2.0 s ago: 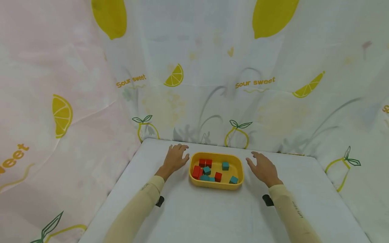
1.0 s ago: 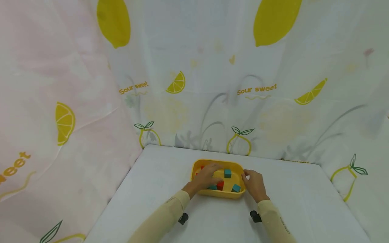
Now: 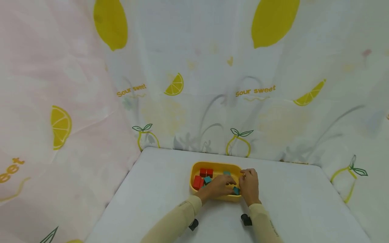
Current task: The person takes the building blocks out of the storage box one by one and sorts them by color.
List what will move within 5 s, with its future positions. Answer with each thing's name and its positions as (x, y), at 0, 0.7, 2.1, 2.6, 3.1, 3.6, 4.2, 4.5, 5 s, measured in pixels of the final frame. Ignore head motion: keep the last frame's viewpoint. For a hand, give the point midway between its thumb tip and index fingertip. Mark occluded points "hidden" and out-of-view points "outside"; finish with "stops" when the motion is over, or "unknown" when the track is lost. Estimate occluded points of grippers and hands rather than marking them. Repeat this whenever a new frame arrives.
teal cube block: (236, 191) (236, 191) (232, 186) (216, 174) (195, 166) (182, 169) (180, 175) stops
left hand: (233, 190) (233, 191) (231, 188) (215, 174) (193, 166) (180, 169) (177, 175) stops

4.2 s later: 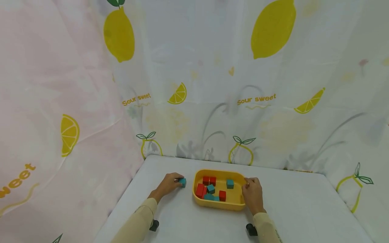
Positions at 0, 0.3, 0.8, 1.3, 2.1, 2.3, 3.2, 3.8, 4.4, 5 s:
left hand: (179, 182) (180, 182) (181, 182) (185, 172) (205, 170) (209, 170) (223, 179) (227, 186) stops

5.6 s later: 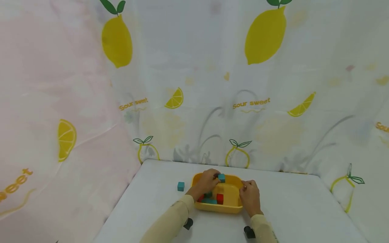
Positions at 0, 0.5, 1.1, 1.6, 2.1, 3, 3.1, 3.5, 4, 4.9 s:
teal cube block: (221, 178) (210, 169) (189, 167) (175, 170) (171, 178) (173, 183) stops
left hand: (218, 179) (207, 170) (185, 167) (170, 171) (167, 178) (169, 183) (169, 184) (169, 184) (170, 181) (191, 171)

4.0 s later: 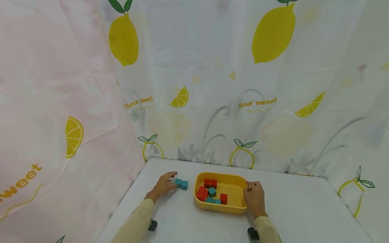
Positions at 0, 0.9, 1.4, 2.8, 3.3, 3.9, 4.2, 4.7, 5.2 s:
teal cube block: (211, 192) (211, 192) (211, 192) (213, 191) (213, 192) (212, 192) (213, 192) (212, 190) (209, 181)
left hand: (174, 180) (195, 171) (206, 177) (214, 192) (213, 192) (211, 194) (211, 194) (211, 192) (209, 183)

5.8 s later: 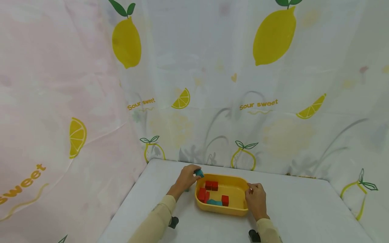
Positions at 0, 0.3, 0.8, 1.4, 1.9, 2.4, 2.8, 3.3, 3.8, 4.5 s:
teal cube block: (199, 173) (190, 173) (180, 174) (173, 177) (173, 180) (173, 183) (173, 184) (173, 185) (173, 185) hidden
left hand: (198, 174) (189, 173) (177, 174) (171, 178) (170, 180) (170, 184) (170, 185) (171, 185) (171, 185) (178, 174)

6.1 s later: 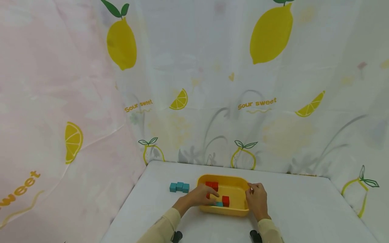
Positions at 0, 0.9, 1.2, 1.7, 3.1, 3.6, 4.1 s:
teal cube block: (219, 204) (219, 204) (219, 204) (220, 204) (221, 196) (220, 193) (211, 187)
left hand: (215, 202) (214, 206) (214, 206) (217, 206) (219, 199) (218, 195) (209, 189)

